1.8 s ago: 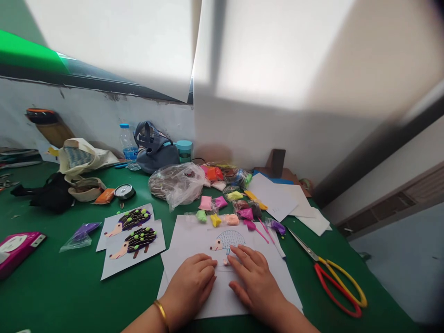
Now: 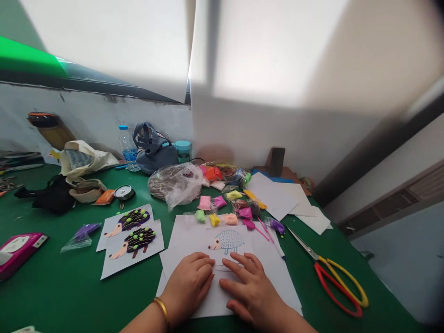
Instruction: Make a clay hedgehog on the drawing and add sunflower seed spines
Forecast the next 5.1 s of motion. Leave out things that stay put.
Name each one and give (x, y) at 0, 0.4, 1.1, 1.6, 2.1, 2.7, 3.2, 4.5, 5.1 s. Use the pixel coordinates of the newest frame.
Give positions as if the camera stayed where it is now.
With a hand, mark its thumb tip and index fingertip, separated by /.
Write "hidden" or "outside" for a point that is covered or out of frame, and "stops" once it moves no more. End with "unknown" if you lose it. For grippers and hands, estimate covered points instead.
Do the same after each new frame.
right hand: (230, 303)/(221, 284) (231, 306)/(221, 279) (233, 309)/(227, 295) (230, 277)/(225, 280) (238, 300)/(231, 285) (235, 318)/(227, 288) (235, 311)/(227, 283) (242, 291)/(228, 276) (235, 290)/(223, 275)

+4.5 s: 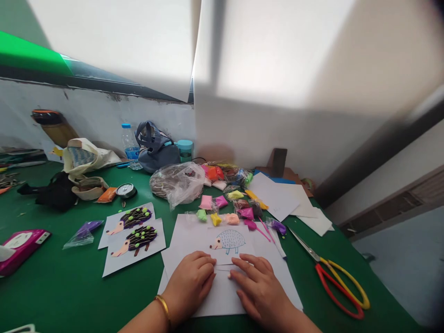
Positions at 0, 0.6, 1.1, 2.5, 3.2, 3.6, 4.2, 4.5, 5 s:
small peach clay piece: hidden hidden hidden hidden hidden hidden (229, 284) (233, 257) (227, 255)
right hand: (244, 290)/(230, 276) (237, 290)/(225, 275) (237, 293)/(225, 282) (240, 284)/(228, 277) (238, 289)/(226, 276) (237, 292)/(225, 275) (232, 280)/(231, 280) (237, 255)/(234, 258) (230, 250)/(227, 253)

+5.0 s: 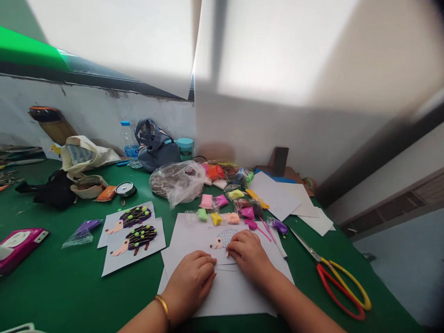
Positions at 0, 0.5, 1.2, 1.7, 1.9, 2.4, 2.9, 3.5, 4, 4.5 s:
left hand: (213, 272)/(218, 275) (214, 272)/(218, 275) (222, 270)/(226, 274) (223, 271)/(229, 272) (223, 271)/(229, 272) (223, 270)/(229, 273) (223, 271)/(229, 274) (221, 269)/(225, 273) stops
right hand: (230, 250)/(227, 253) (231, 250)/(231, 251) (230, 249)/(228, 251) (238, 255)/(228, 251) (236, 257)/(226, 253) (236, 255)/(225, 249) (237, 255)/(226, 246) (235, 256)/(225, 250) (236, 258)/(226, 254) (236, 260)/(225, 255)

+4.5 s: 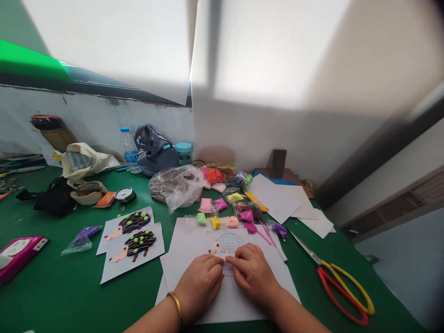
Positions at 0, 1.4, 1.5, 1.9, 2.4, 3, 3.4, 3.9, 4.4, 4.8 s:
left hand: (220, 273)/(225, 276) (220, 271)/(224, 276) (219, 271)/(224, 275) (219, 271)/(225, 274) (220, 271)/(224, 277) (220, 271)/(223, 278) (220, 271)/(224, 276) (219, 269)/(223, 272) (219, 267)/(219, 269) (222, 271)/(225, 269)
right hand: (235, 265)/(225, 260) (235, 267)/(224, 262) (234, 269)/(224, 264) (235, 270)/(224, 265) (236, 271)/(224, 264) (236, 269)/(224, 263) (236, 269)/(225, 258) (237, 265)/(227, 250) (227, 271)/(221, 262) (226, 271)/(223, 275)

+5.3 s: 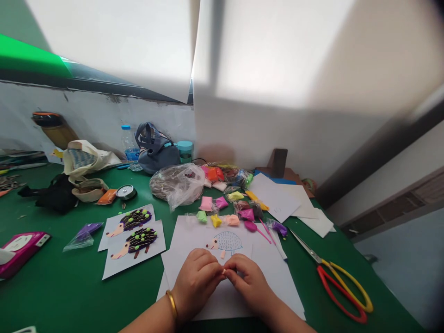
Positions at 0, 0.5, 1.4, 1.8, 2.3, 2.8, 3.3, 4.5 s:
small peach clay piece: (224, 272) (224, 269) (225, 263) (223, 272) (231, 268) (221, 276) (221, 285) hidden
left hand: (223, 271)/(224, 274) (223, 276)/(230, 272) (218, 266)/(224, 264) (224, 276)/(223, 275) (218, 266)/(221, 265) (217, 272)/(219, 275) (215, 271)/(217, 274) (214, 269)/(217, 271)
right hand: (225, 270)/(224, 275) (225, 274)/(225, 279) (231, 264)/(223, 261) (223, 274)/(225, 277) (231, 266)/(232, 271) (228, 275)/(226, 279) (233, 294)/(221, 284) (233, 288)/(222, 272)

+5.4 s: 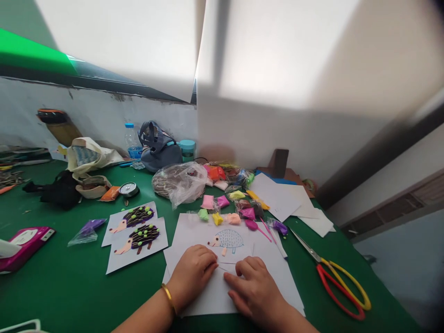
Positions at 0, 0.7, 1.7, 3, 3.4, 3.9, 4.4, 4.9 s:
small peach clay piece: hidden hidden hidden (221, 288) (228, 270) (236, 251) stops
right hand: (230, 292)/(223, 278) (230, 293)/(224, 283) (230, 302)/(223, 290) (230, 305)/(220, 286) (227, 285)/(228, 287) (240, 251)/(237, 253) (239, 251)/(232, 248) (237, 252)/(238, 255)

